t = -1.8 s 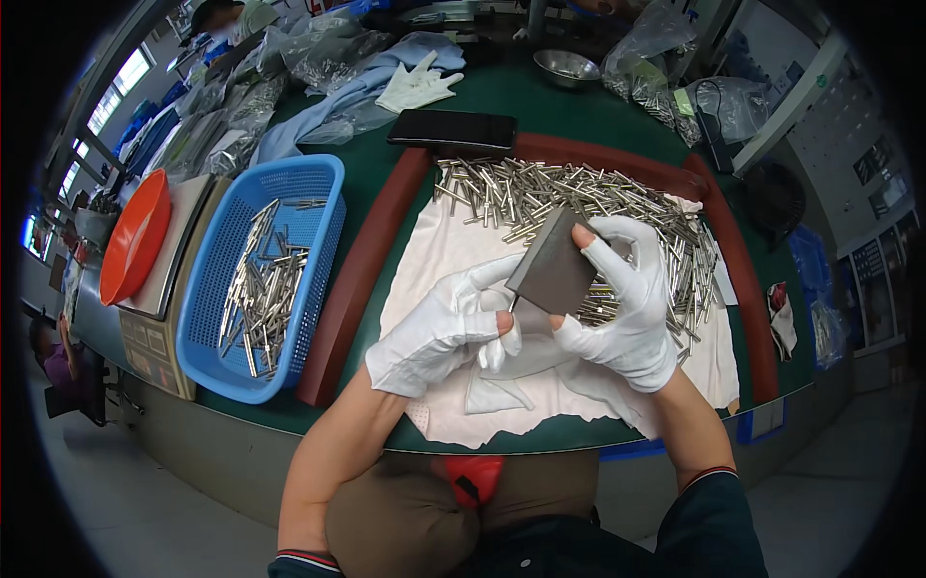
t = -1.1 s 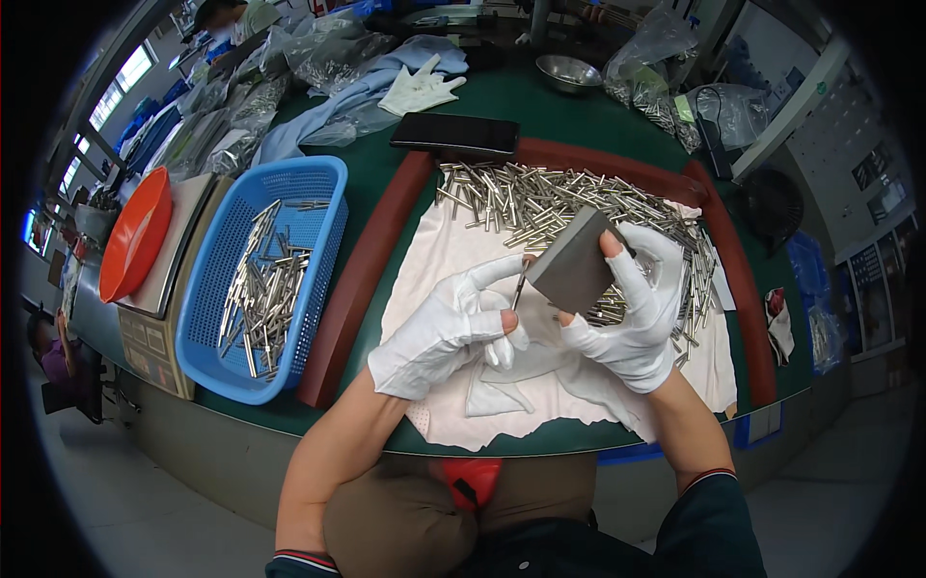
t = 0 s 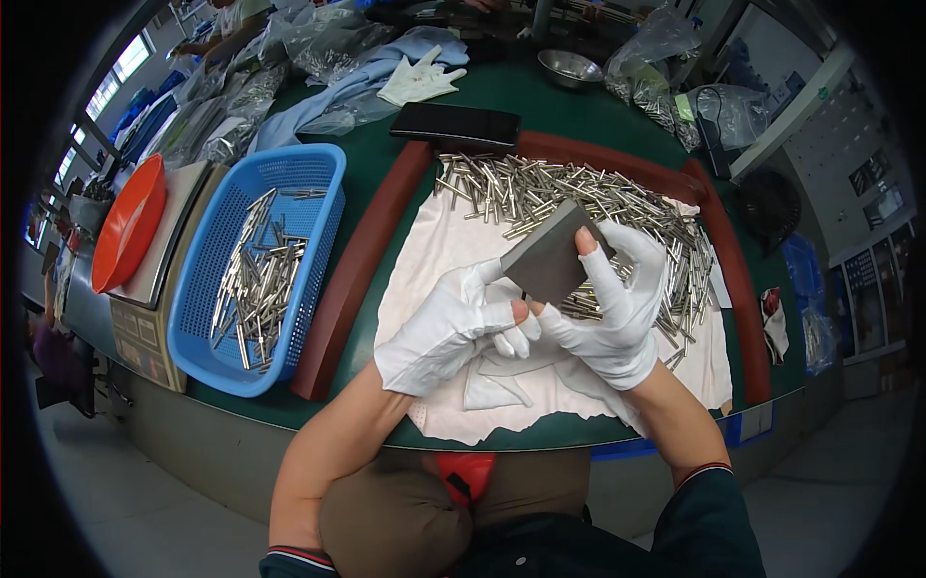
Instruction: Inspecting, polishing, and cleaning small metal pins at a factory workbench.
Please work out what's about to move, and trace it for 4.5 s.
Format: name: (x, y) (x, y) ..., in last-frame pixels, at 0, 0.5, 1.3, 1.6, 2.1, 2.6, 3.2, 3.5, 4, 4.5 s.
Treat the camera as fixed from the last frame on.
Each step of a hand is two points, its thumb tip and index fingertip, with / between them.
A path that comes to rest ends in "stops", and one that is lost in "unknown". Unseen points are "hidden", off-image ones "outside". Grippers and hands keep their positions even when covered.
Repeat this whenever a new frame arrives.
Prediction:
dark gray sanding sponge: (551, 256) (570, 253) (558, 261) (559, 261) (560, 261) (559, 257) (547, 260) (565, 253) (566, 261) (554, 257)
small metal pin: (524, 295) (524, 284) (520, 292) (521, 293) (521, 294) (521, 291) (527, 308) (523, 297) (511, 274) (523, 299)
left hand: (525, 311)/(530, 271) (524, 313)/(523, 258) (521, 312)/(524, 264) (514, 311)/(528, 269) (514, 312)/(536, 263) (510, 307)/(537, 262) (526, 325)/(536, 283) (523, 325)/(540, 275) (488, 303)/(516, 249) (515, 310)/(531, 260)
right hand: (540, 298)/(574, 229) (561, 303)/(592, 218) (556, 312)/(574, 228) (557, 305)/(578, 226) (550, 315)/(579, 227) (548, 308)/(585, 221) (541, 311)/(574, 228) (549, 300)/(596, 217) (554, 311)/(592, 229) (545, 305)/(579, 223)

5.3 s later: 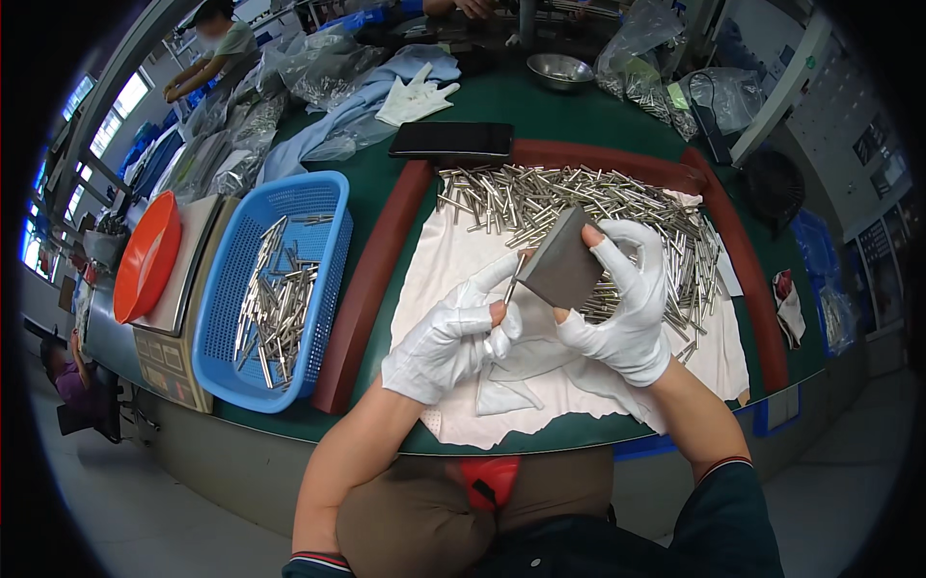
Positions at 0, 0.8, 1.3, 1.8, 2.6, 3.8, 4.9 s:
dark gray sanding sponge: (563, 260) (551, 265) (567, 254) (553, 260) (548, 270) (616, 208) (644, 192)
small metal pin: (514, 279) (512, 294) (518, 284) (520, 297) (517, 307) hidden hidden
left hand: (492, 305)/(519, 257) (502, 309)/(520, 254) (518, 313)/(516, 259) (519, 318)/(513, 264) (520, 317)/(520, 267) (502, 380)/(533, 352) (399, 282)/(413, 269)
right hand: (557, 308)/(582, 227) (547, 308)/(573, 231) (557, 299)/(588, 223) (552, 310)/(559, 232) (554, 315)/(553, 238) (590, 246)/(637, 184) (625, 221)/(672, 173)

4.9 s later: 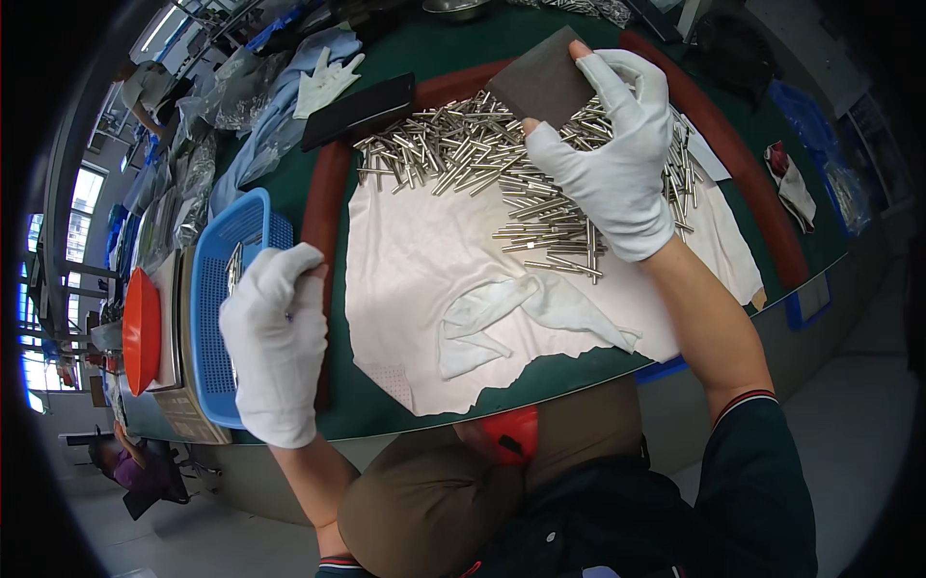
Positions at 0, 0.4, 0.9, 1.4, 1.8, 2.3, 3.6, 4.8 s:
dark gray sanding sponge: (543, 79) (535, 72) (539, 73) (520, 103) (521, 103) (472, 172) (467, 180) (464, 183)
small metal pin: hidden hidden (491, 229) (422, 220) (425, 219) (426, 217) stops
left hand: (307, 277)/(310, 261) (521, 271)/(517, 268) (463, 254)/(462, 240) (408, 243)/(422, 208) (418, 249)/(429, 210) (428, 251)/(420, 200) (436, 254)/(420, 192) (439, 254)/(417, 190)
right hand: (537, 120)/(566, 44) (515, 122)/(563, 47) (523, 120)/(563, 43) (518, 151)/(538, 67) (531, 148)/(542, 62) (504, 214)/(470, 127) (495, 235)/(462, 143) (493, 236)/(462, 141)

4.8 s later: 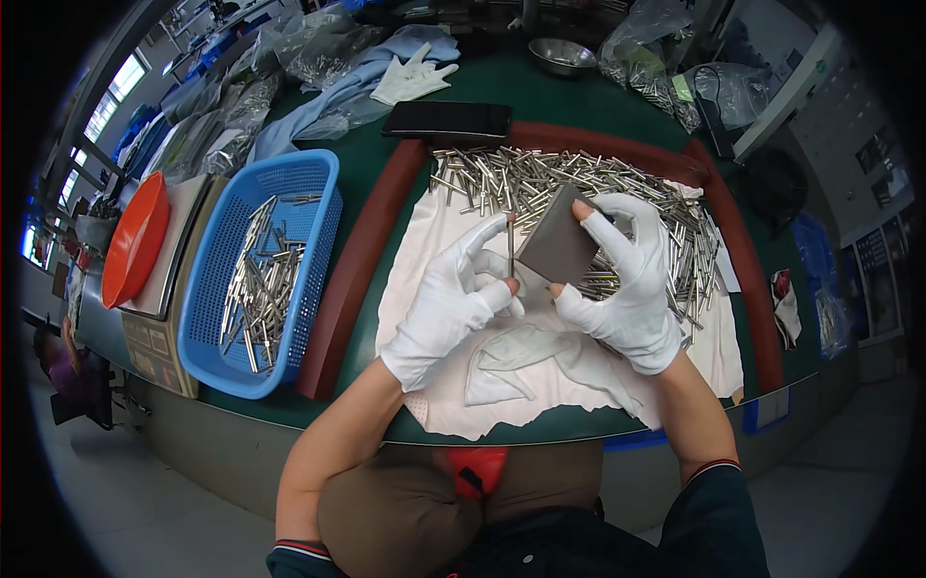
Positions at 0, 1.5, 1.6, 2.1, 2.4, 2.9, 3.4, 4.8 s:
dark gray sanding sponge: (558, 238) (557, 242) (559, 242) (550, 250) (547, 250) (543, 250) (540, 250) (553, 252)
small metal pin: (511, 247) (514, 255) (516, 257) (520, 293) (518, 292) (521, 298) (518, 296) (512, 274)
left hand: (514, 289)/(501, 224) (517, 296)/(513, 226) (516, 294)/(512, 229) (517, 308)/(530, 255) (514, 304)/(531, 262) (512, 307)/(532, 262) (512, 307)/(525, 260) (506, 288)/(524, 244)
right hand: (561, 290)/(574, 205) (560, 295)/(570, 210) (561, 294)/(572, 210) (552, 299)/(563, 211) (546, 299)/(562, 212) (541, 302)/(562, 213) (535, 300)/(563, 213) (539, 295)/(568, 222)

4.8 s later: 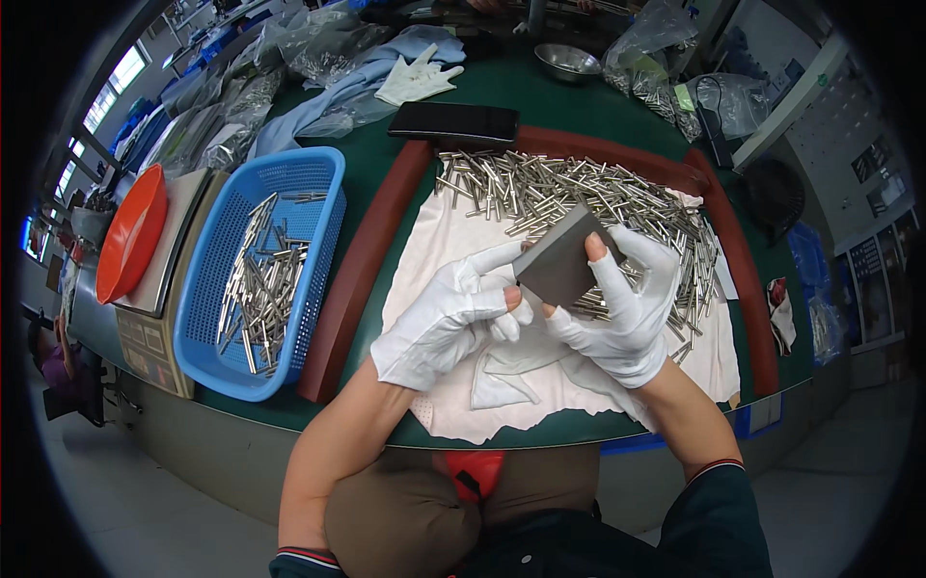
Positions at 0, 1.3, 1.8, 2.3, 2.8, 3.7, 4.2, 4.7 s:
left hand: (516, 294)/(530, 249) (524, 314)/(529, 259) (515, 308)/(526, 254) (505, 292)/(525, 245) (506, 294)/(530, 256) (524, 314)/(529, 262) (523, 313)/(525, 256) (513, 301)/(524, 254)

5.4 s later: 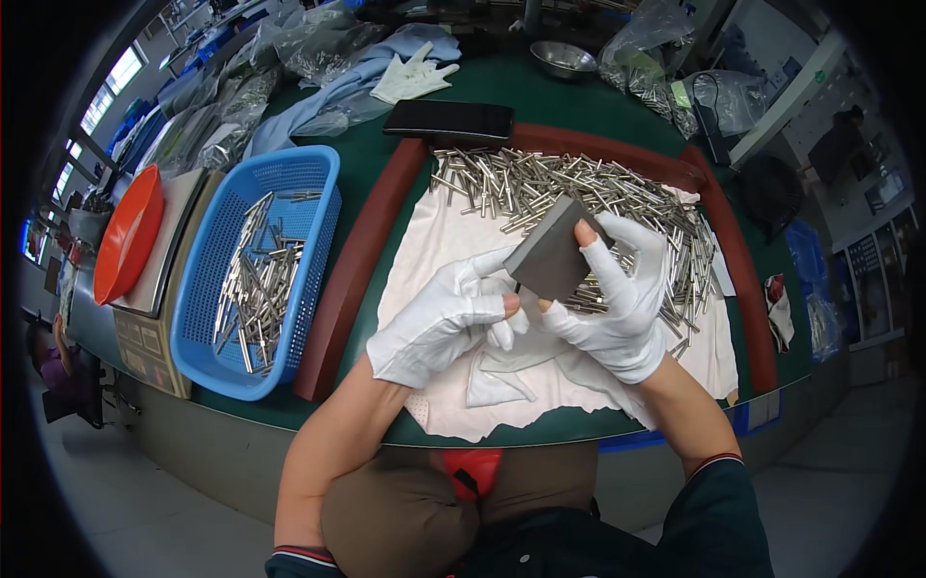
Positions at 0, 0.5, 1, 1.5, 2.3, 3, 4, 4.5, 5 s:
dark gray sanding sponge: (554, 251) (557, 247) (557, 244) (566, 243) (589, 217) (568, 240) (576, 242) (612, 204) (619, 202)
small metal pin: (517, 286) (517, 277) (515, 272) (512, 261) (518, 266) (518, 262) (502, 254) (502, 277) (502, 301)
left hand: (518, 299)/(531, 252) (508, 292)/(531, 247) (504, 289)/(528, 244) (501, 281)/(512, 241) (522, 300)/(521, 246) (513, 295)/(520, 238) (510, 299)/(508, 236) (488, 370)/(538, 332) (501, 345)/(503, 269)
right hand: (549, 295)/(576, 218) (544, 296)/(584, 213) (542, 295)/(585, 213) (566, 285)/(594, 207) (565, 262)/(615, 190) (567, 284)/(590, 205) (578, 285)/(596, 209) (605, 240)/(641, 178) (601, 241)/(648, 180)

